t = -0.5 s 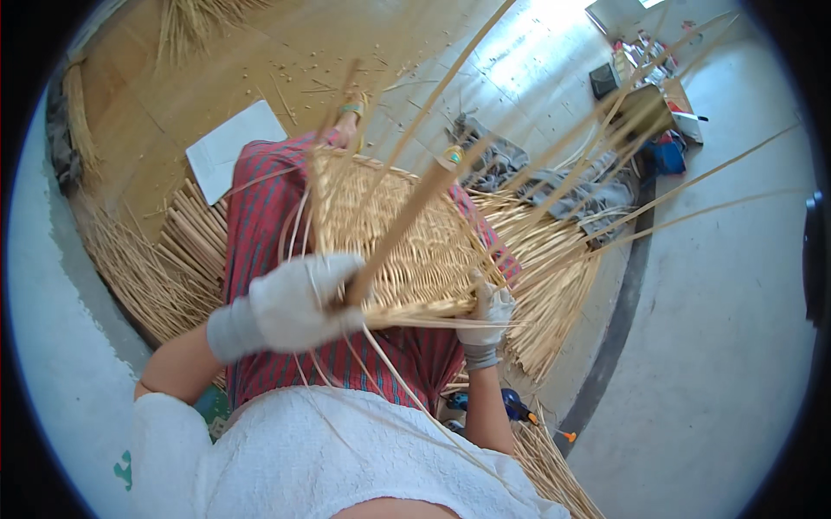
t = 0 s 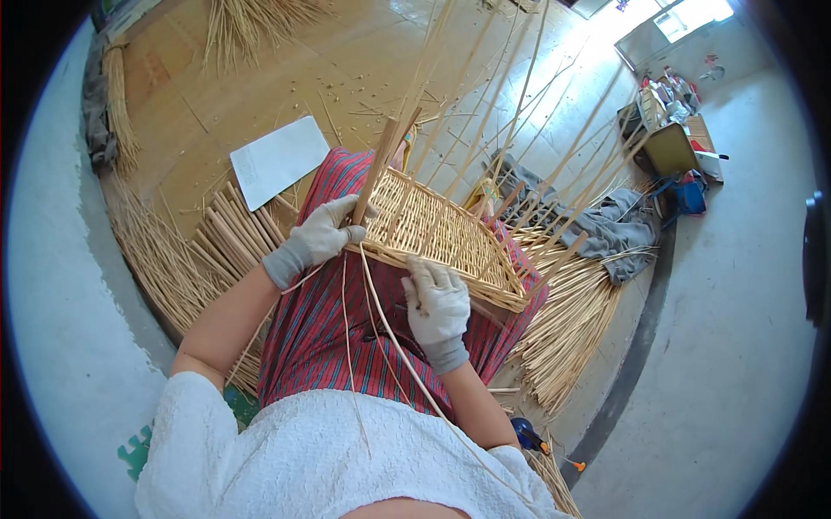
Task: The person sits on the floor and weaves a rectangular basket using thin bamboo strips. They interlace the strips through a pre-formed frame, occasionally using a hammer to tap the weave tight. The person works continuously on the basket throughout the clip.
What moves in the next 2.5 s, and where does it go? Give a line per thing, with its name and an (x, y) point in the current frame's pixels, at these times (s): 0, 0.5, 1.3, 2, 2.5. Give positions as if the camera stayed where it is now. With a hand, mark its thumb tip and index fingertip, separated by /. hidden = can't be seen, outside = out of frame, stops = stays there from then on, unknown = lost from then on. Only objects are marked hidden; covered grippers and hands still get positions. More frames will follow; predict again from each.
left hand: (364, 233)/(374, 213) (375, 232)/(378, 215) (385, 249)/(363, 230) (386, 252)/(377, 199) (406, 260)/(424, 244)
right hand: (408, 283)/(413, 260) (416, 187)/(432, 143) (456, 246)/(469, 212) (503, 268)/(500, 264) (527, 269)/(532, 244)

